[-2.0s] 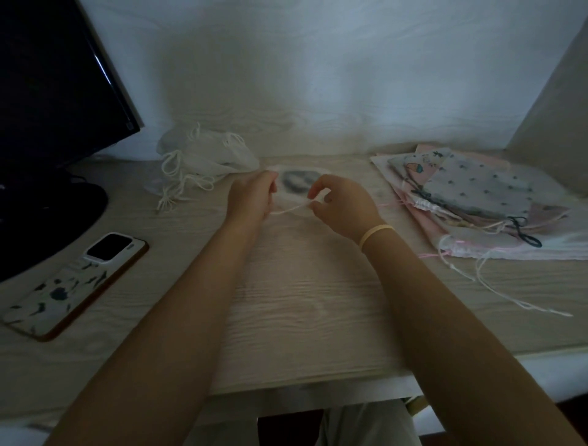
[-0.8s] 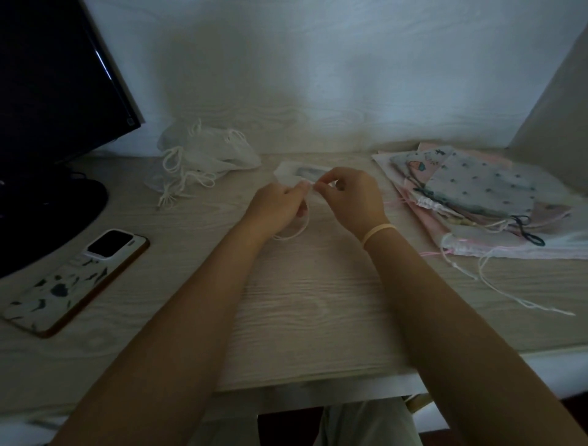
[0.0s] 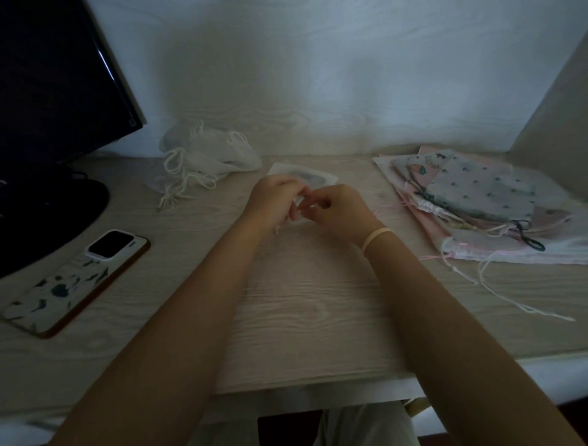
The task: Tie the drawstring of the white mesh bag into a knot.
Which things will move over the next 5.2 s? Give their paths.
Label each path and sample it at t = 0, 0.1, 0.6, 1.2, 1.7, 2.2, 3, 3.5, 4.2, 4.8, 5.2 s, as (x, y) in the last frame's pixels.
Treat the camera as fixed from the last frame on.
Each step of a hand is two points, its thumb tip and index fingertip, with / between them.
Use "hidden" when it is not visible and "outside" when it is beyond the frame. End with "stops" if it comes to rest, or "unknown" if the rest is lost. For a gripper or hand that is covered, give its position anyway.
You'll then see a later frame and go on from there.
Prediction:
white mesh drawstring bag: (303, 180) (303, 178) (305, 187) (302, 178) (303, 178) (303, 179) (306, 181) (302, 180) (320, 182) (311, 179) (312, 188)
left hand: (300, 183)/(311, 193) (297, 178)/(308, 191) (312, 195)/(314, 210) (299, 183)/(306, 200) (295, 184)/(301, 185) (295, 181)/(301, 183) (306, 191)/(301, 186) (311, 195)/(308, 194) (308, 193)/(308, 188) (312, 200)/(307, 199) (302, 186)/(305, 191)
right hand: (304, 209)/(300, 205) (312, 203)/(303, 196) (332, 181)/(325, 150) (312, 194)/(311, 192) (303, 199)/(306, 190) (308, 189)/(313, 186) (313, 198)/(318, 192) (308, 196)/(313, 193) (314, 199)/(315, 202) (316, 188)/(318, 191) (324, 186)/(318, 181)

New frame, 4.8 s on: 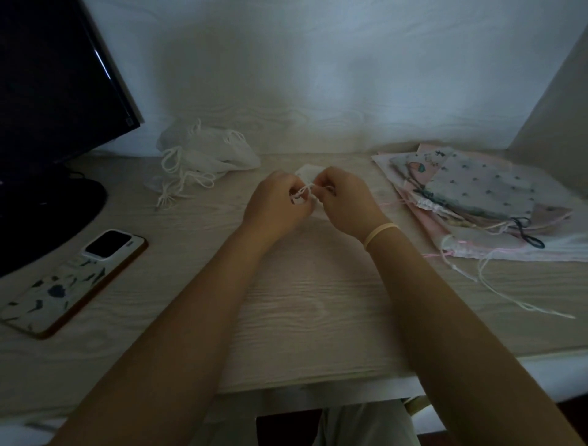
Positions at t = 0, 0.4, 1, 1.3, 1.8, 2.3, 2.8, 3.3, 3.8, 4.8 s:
white mesh drawstring bag: (310, 177) (310, 186) (307, 180) (316, 189) (324, 192) (320, 182) (321, 177) (322, 198) (312, 197) (308, 192)
left hand: (311, 199)/(306, 197) (301, 184)/(304, 189) (304, 189)/(309, 204) (280, 182)/(288, 189) (304, 217)/(308, 201) (297, 210)/(292, 192) (303, 186)/(312, 190) (309, 193)/(314, 206) (297, 190)/(304, 196) (309, 194)/(302, 194)
right hand: (314, 186)/(316, 189) (323, 185)/(317, 179) (304, 197)/(312, 171) (331, 183)/(334, 166) (358, 179)/(357, 165) (313, 205)/(315, 201) (306, 206)/(311, 207) (333, 178)/(328, 157) (318, 195)/(315, 196) (310, 206)/(315, 197)

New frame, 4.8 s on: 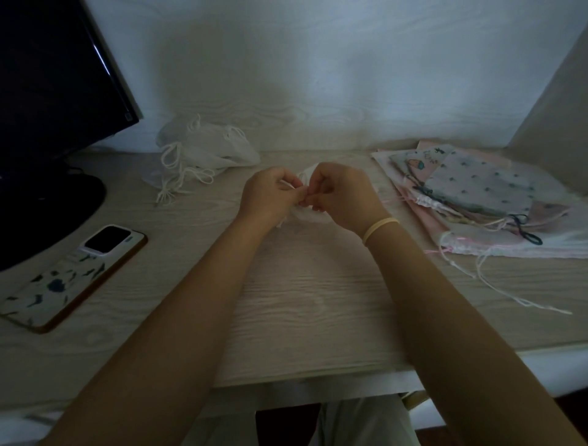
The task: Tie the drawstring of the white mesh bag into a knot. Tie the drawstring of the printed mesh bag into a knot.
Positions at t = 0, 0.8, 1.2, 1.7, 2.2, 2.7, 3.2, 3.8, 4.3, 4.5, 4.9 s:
white mesh drawstring bag: (308, 189) (314, 176) (324, 176) (334, 177) (325, 197) (342, 186) (286, 163) (271, 163) stops
white printed bag with dark drawstring: (477, 184) (477, 184) (477, 184) (477, 184) (477, 184) (477, 184) (477, 184) (506, 174) (415, 153) (342, 160) (318, 167)
left hand: (309, 191)/(302, 190) (312, 196)/(307, 196) (308, 193)/(306, 190) (312, 188)/(308, 187) (287, 209)/(276, 205) (273, 181)/(268, 183) (246, 166)/(241, 161) (425, 196)/(427, 186) (393, 172)/(381, 172) (331, 173)/(332, 182) (293, 183)/(292, 193)
right hand: (309, 203)/(315, 194) (316, 190)/(309, 190) (311, 197)/(312, 202) (315, 188)/(312, 191) (335, 180)/(333, 182) (295, 206)/(307, 202) (286, 182)/(284, 172) (464, 204)/(467, 204) (409, 186)/(402, 186) (350, 185)/(344, 183) (362, 201)/(369, 188)

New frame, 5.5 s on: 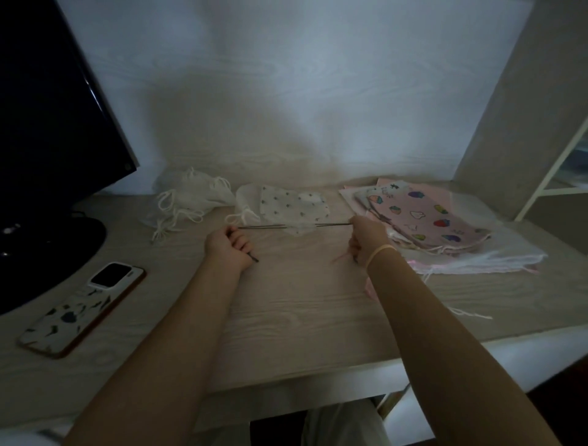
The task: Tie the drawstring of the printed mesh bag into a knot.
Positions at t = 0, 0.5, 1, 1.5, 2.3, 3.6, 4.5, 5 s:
white printed bag with dark drawstring: (294, 208) (296, 205) (296, 214) (292, 207) (295, 219) (292, 216) (292, 215) (308, 224)
left hand: (239, 228)/(233, 231) (292, 204)/(291, 220) (289, 211)/(295, 227) (296, 201)/(297, 240) (297, 231)/(299, 240) (269, 230)/(279, 231) (301, 254)/(297, 246) (296, 229)/(279, 244)
right hand: (348, 224)/(354, 226) (311, 200)/(309, 216) (300, 217)/(298, 229) (288, 224)/(287, 224) (317, 207)/(316, 209) (287, 239)/(296, 244) (295, 251)/(296, 246) (327, 183)/(321, 171)

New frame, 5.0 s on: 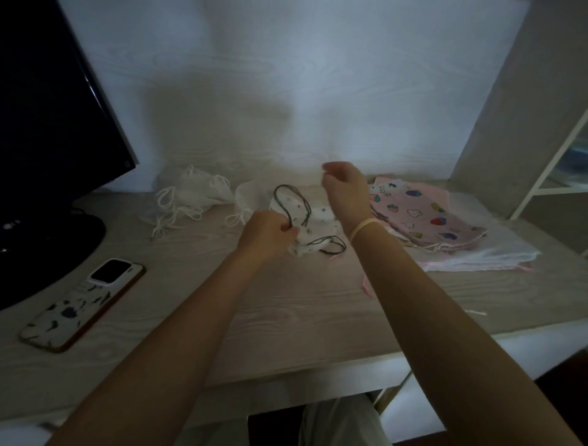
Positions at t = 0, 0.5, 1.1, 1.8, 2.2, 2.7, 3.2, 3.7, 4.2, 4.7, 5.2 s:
white printed bag with dark drawstring: (307, 221) (307, 219) (308, 226) (303, 225) (307, 223) (308, 225) (318, 226) (307, 222) (309, 216) (308, 227) (300, 226)
left hand: (295, 227)/(278, 241) (308, 217)/(301, 233) (314, 230)/(320, 248) (307, 225)/(308, 245) (305, 222)/(313, 238) (295, 208)/(309, 219) (302, 212)/(316, 221) (309, 219)/(311, 226) (297, 214)/(309, 223) (283, 210)/(293, 227) (256, 220)/(270, 227)
right hand: (325, 180)/(319, 169) (311, 245)/(319, 252) (316, 188)/(329, 202) (305, 235)/(313, 240) (315, 245)/(327, 245) (322, 211)/(337, 232) (323, 242)/(325, 262) (313, 231)/(307, 224) (302, 233)/(302, 243) (338, 187)/(348, 202) (311, 238)/(323, 238)

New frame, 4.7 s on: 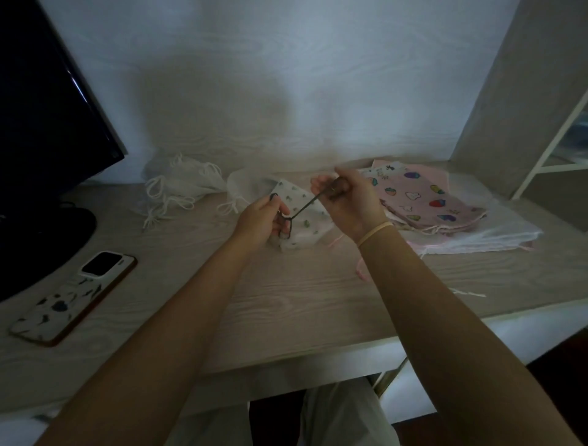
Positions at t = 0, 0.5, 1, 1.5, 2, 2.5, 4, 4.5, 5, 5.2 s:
white printed bag with dark drawstring: (301, 213) (294, 212) (295, 204) (299, 204) (294, 210) (291, 213) (293, 205) (306, 208) (305, 216) (307, 216)
left hand: (275, 197)/(286, 213) (249, 208)/(263, 215) (255, 194)/(253, 200) (285, 202)/(287, 214) (303, 225)/(294, 239) (279, 212)/(289, 221) (296, 222)/(290, 229) (285, 218)/(279, 210) (275, 221)/(270, 230) (272, 231)/(260, 227)
right hand: (331, 171)/(341, 186) (305, 225)/(317, 224) (305, 221)/(310, 223) (305, 225)/(308, 228) (309, 205)/(303, 205) (289, 219)/(287, 214) (298, 216)/(294, 218) (294, 217)/(289, 221) (311, 216)/(309, 215) (314, 214)/(313, 217)

